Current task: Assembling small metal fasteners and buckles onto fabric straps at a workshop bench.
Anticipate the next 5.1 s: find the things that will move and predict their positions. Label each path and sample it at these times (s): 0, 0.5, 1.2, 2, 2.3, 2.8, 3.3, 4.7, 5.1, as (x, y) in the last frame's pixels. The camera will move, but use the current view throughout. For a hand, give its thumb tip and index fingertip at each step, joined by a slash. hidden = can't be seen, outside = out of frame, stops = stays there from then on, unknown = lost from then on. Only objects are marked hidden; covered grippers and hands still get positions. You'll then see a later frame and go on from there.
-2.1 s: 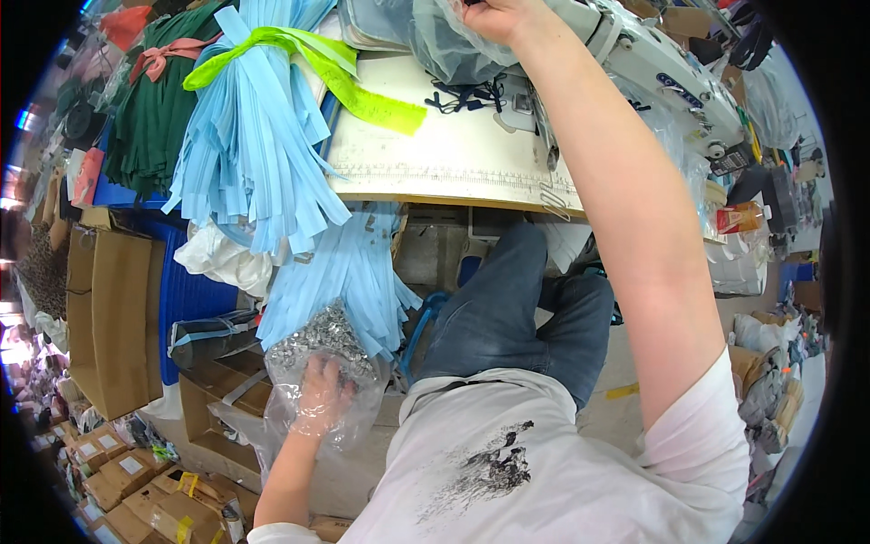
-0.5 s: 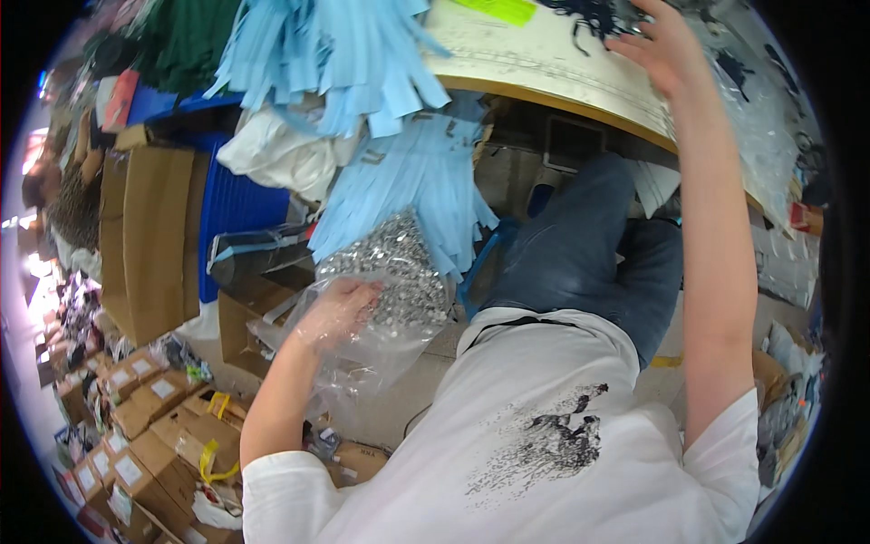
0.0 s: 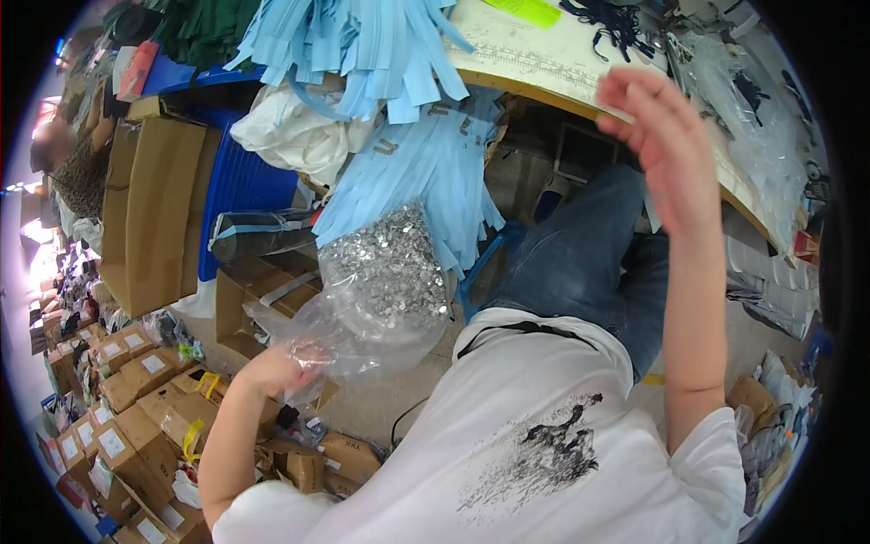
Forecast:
handful of silver metal sliders: hidden (640, 253) (656, 284) (666, 306) (666, 323) (680, 327) (679, 338) (658, 324) (654, 321)
short navy fabric strap: hidden hidden (608, 48) (608, 48) (608, 48) (634, 79) (653, 290) hidden (627, 302)
silver metal slider: hidden hidden hidden hidden (664, 296) (680, 304) (679, 306) (642, 306) (635, 306)
left hand: (320, 357)/(320, 362) (662, 262)/(656, 253) (697, 305)/(709, 294) (711, 277)/(694, 273) (580, 48)/(586, 26) (633, 87)/(633, 78) (650, 282)/(654, 283) (636, 309)/(648, 301) (624, 309)/(634, 300)
right hand: (639, 90)/(616, 71) (648, 207)/(604, 190) (684, 257)/(676, 244) (679, 273)/(667, 270) (675, 297)/(659, 287) (689, 303)/(675, 295) (689, 307)/(676, 300) (648, 311)/(641, 308) (644, 312)/(637, 306)

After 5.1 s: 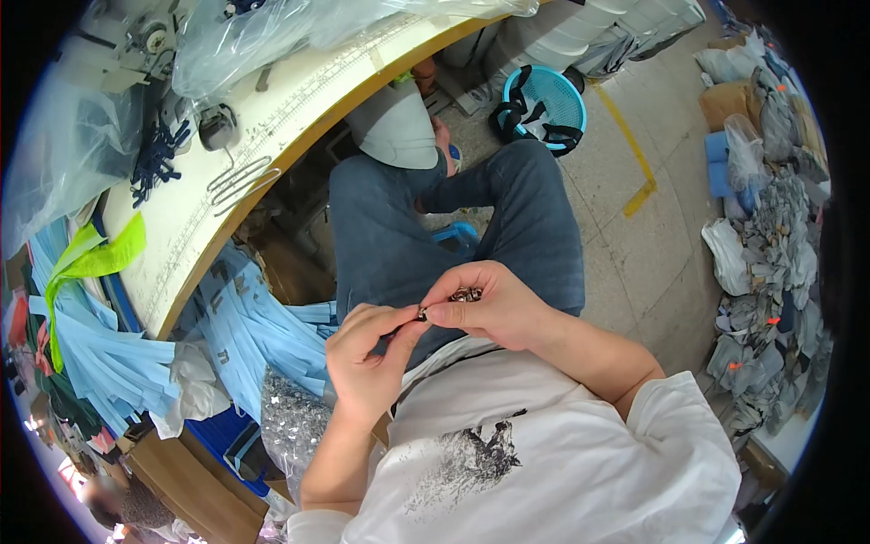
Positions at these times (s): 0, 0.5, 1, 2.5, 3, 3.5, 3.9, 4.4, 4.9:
handful of silver metal sliders: (466, 295) (468, 294) (469, 293) (469, 287) (475, 284) (469, 283) (478, 278) (477, 264) (474, 280)
short navy fabric strap: (412, 320) (390, 333) (401, 349) (424, 306) (422, 299) (429, 289) (420, 294) (423, 306) (424, 297)
left hand: (419, 325)/(414, 313) (415, 327)/(401, 306) (419, 325)/(415, 315) (428, 324)/(419, 306) (416, 316)/(412, 300) (419, 310)/(413, 288) (416, 311)/(408, 294) (425, 323)/(415, 305) (420, 315)/(419, 286)
right hand: (435, 312)/(427, 309) (436, 319)/(426, 307) (434, 311)/(427, 307) (439, 306)/(432, 299) (435, 303)/(439, 291) (431, 305)/(429, 294) (439, 296)/(432, 291) (448, 258)/(436, 268) (455, 245)/(439, 258)

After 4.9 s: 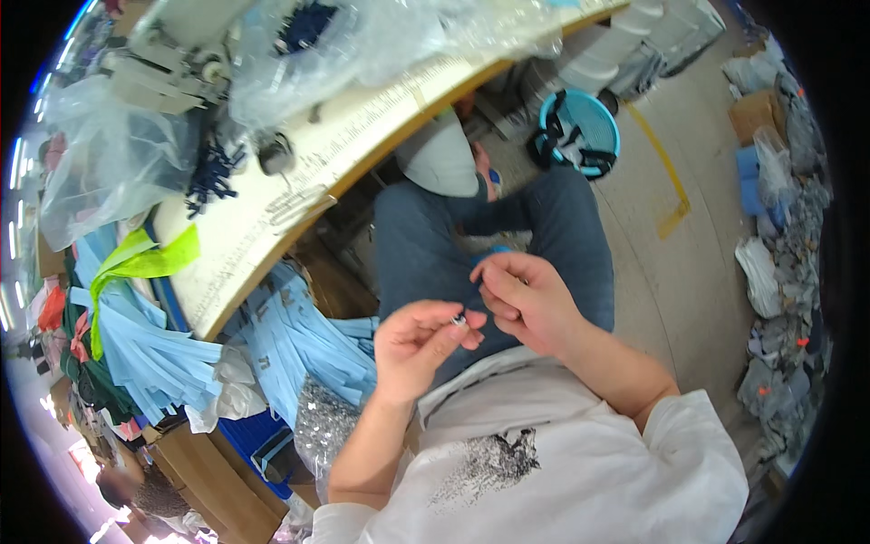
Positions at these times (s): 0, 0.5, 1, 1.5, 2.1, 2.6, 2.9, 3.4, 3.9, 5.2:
handful of silver metal sliders: (507, 303) (504, 318) (508, 316) (505, 327) (517, 330) (517, 337) (515, 329) (515, 334) (499, 334) (502, 311)
short navy fabric strap: hidden hidden hidden hidden (237, 211) (242, 202) (217, 260) (461, 320) (414, 311) (458, 324)
silver metal slider: hidden hidden hidden hidden hidden (478, 316) (481, 313) (470, 311) (460, 319) (462, 317)
left hand: (456, 333)/(457, 307) (239, 54)/(224, 35) (335, 272)/(334, 256) (227, 205)/(218, 188) (216, 207)/(210, 193) (246, 209)/(242, 197) (203, 252)/(206, 243) (444, 334)/(446, 324) (413, 322)/(413, 300) (452, 329)/(452, 327)
right hand: (490, 271)/(476, 282) (494, 288)/(484, 298) (491, 289)/(479, 305) (490, 306)/(468, 318) (487, 302)/(467, 314) (488, 303)/(472, 318) (489, 298)/(471, 314) (482, 302)/(466, 312) (468, 311)/(461, 322) (472, 306)/(462, 318)

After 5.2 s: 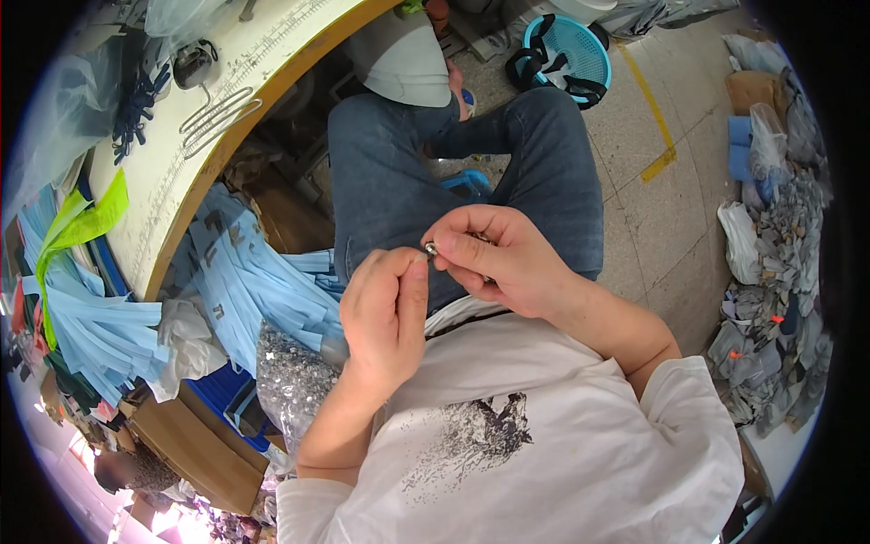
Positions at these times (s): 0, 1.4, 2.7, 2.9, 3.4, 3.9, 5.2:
handful of silver metal sliders: (483, 241) (480, 239) (489, 272) (489, 264) (476, 245) (485, 231) (483, 246)
short navy fabric strap: (427, 257) hidden hidden hidden (428, 266) (412, 287) (429, 257)
silver metal slider: (431, 248) (447, 247) (436, 268) (433, 269) (430, 267) (422, 268) hidden
left hand: (419, 264)/(418, 261) (427, 281)/(422, 266) stops
right hand: (445, 234)/(432, 249) (455, 246)/(445, 240) (441, 281)/(437, 257) (442, 282)/(434, 255) (439, 257)/(433, 256) (445, 235)/(439, 238) (447, 254)/(443, 242)

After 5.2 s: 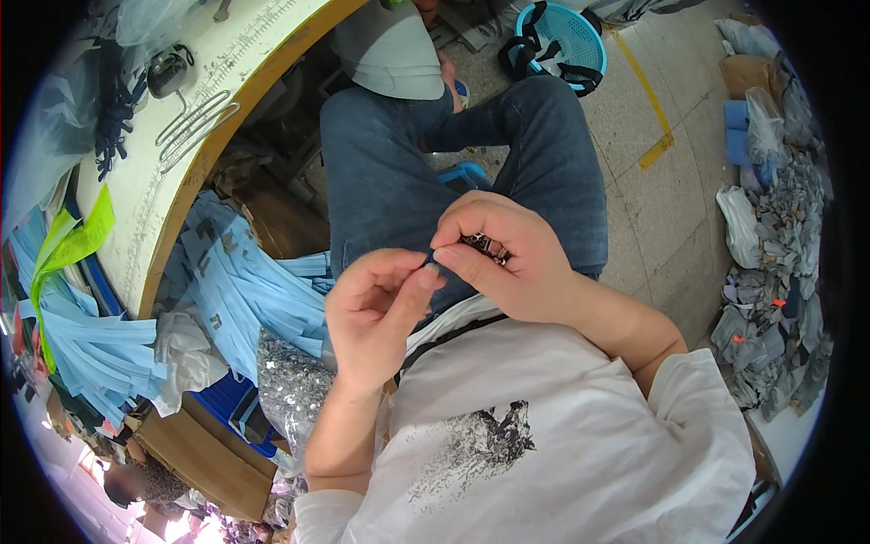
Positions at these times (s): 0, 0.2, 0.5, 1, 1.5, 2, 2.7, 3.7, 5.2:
handful of silver metal sliders: (487, 248) (488, 245) (484, 230) (492, 230) hidden hidden hidden hidden (503, 251)
right hand: (448, 257)/(443, 244) (448, 248)/(453, 234) (453, 246)/(447, 244) (455, 237)/(443, 246) (456, 220)/(444, 240) (454, 218)/(442, 235) (451, 214)/(440, 228) (459, 209)/(451, 232) (488, 202)/(476, 233)

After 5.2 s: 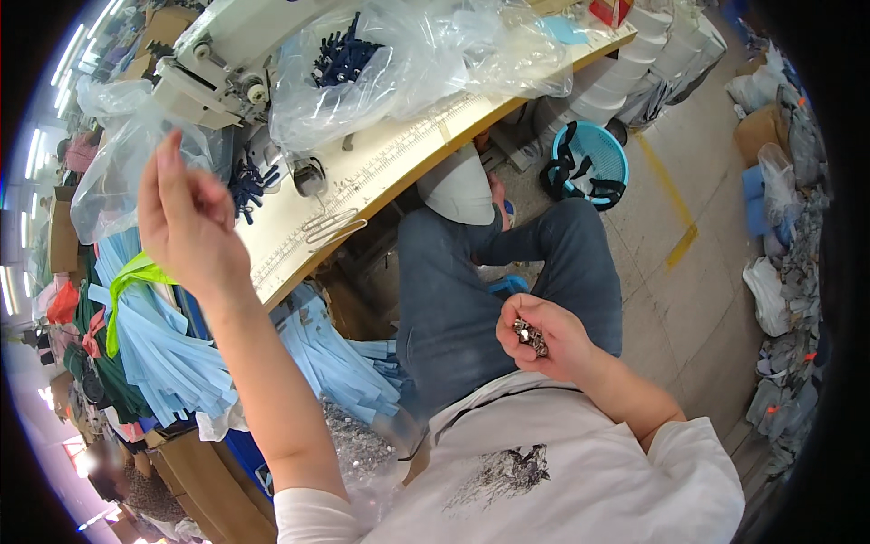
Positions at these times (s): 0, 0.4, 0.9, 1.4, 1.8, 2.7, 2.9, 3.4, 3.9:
short navy fabric strap: hidden hidden (225, 215) (216, 260) (444, 337) (471, 333) (479, 339) (484, 349) (487, 341)
silver metal slider: hidden hidden hidden (503, 321) (500, 320) (499, 326) (499, 335) (496, 339) (488, 334)
left hand: (179, 144)/(197, 123) (252, 210)/(243, 211) (230, 224)/(221, 214) (200, 259)/(202, 243) (431, 336)/(457, 325) (464, 344)/(466, 337) (469, 345)/(472, 339) (478, 349)/(476, 347) (481, 349)/(479, 344)
right hand: (522, 302)/(512, 323) (499, 323)/(481, 328) (503, 325)/(488, 331) (515, 313)/(495, 317) (512, 315)/(494, 316) (513, 314)/(496, 326) (511, 317)/(495, 331) (501, 323)/(487, 337) (496, 328)/(488, 331)

